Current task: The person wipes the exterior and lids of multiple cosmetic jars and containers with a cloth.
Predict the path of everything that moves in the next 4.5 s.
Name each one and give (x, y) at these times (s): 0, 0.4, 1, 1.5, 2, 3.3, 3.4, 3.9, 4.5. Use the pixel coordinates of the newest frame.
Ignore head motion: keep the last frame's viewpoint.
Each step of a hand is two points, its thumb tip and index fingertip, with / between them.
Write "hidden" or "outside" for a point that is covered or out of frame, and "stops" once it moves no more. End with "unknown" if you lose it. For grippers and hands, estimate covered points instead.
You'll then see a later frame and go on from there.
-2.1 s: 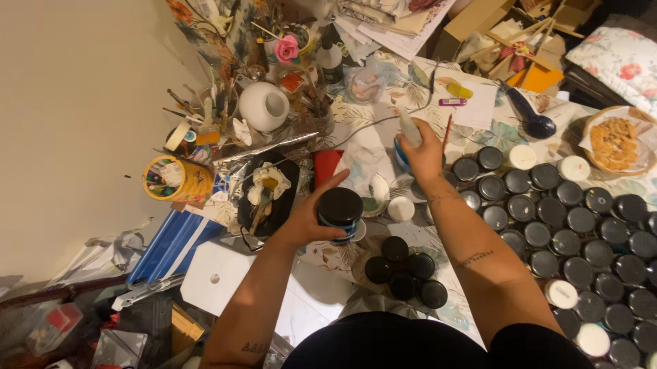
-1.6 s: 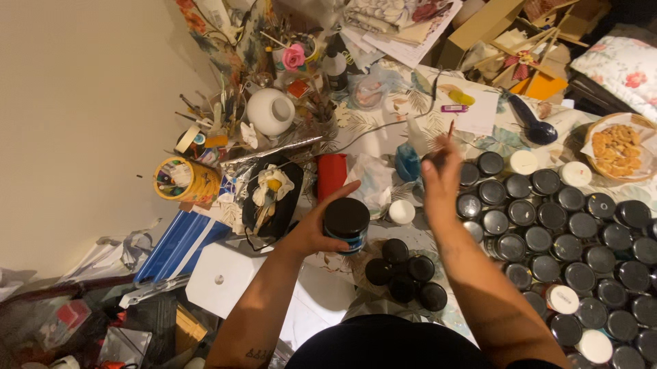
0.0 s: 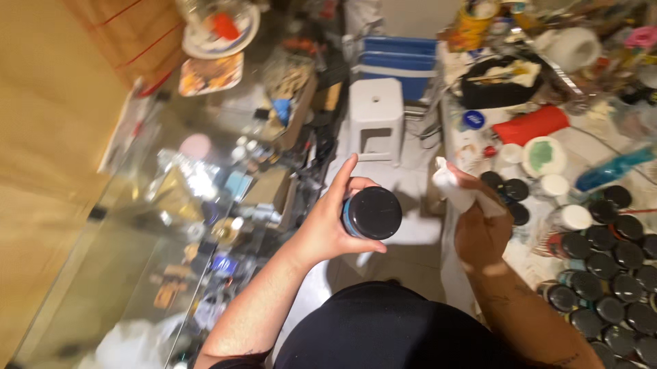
black-lidded jar with blue label: (371, 213) (306, 275) outside outside outside outside outside outside outside
white wiping cloth: (459, 189) outside outside outside outside outside outside outside outside
left hand: (384, 251)/(352, 156) outside/(182, 291) outside outside outside outside outside outside outside
right hand: (459, 203)/(444, 181) outside outside outside outside outside outside outside outside

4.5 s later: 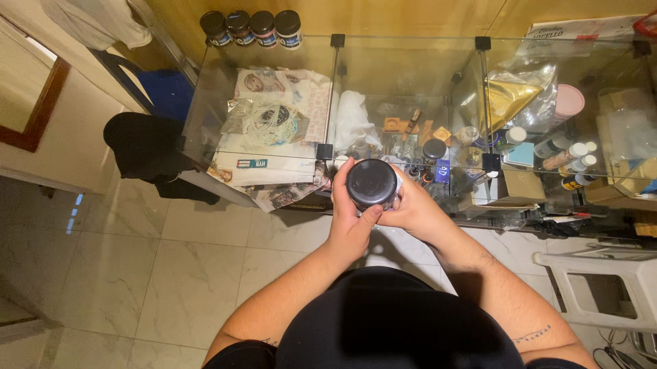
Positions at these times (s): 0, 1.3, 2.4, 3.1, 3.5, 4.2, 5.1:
black-lidded jar with blue label: (372, 184) (272, 119) (273, 100) (328, 68) (318, 37) (319, 32) (319, 32)
white wiping cloth: (397, 190) (256, 90) (305, 101) (346, 68) (333, 36) (337, 49) (403, 273)
left hand: (382, 207)/(350, 160) (258, 112)/(272, 104) (259, 91)/(273, 74) (287, 34)/(283, 18) (286, 58)/(283, 46) (287, 93)/(291, 89) (408, 261)/(410, 260)
right hand: (365, 216)/(367, 166) (259, 121)/(249, 112) (291, 99)/(300, 92) (325, 61)/(330, 61) (315, 48)/(326, 25) (327, 41)/(338, 34) (393, 275)/(417, 275)

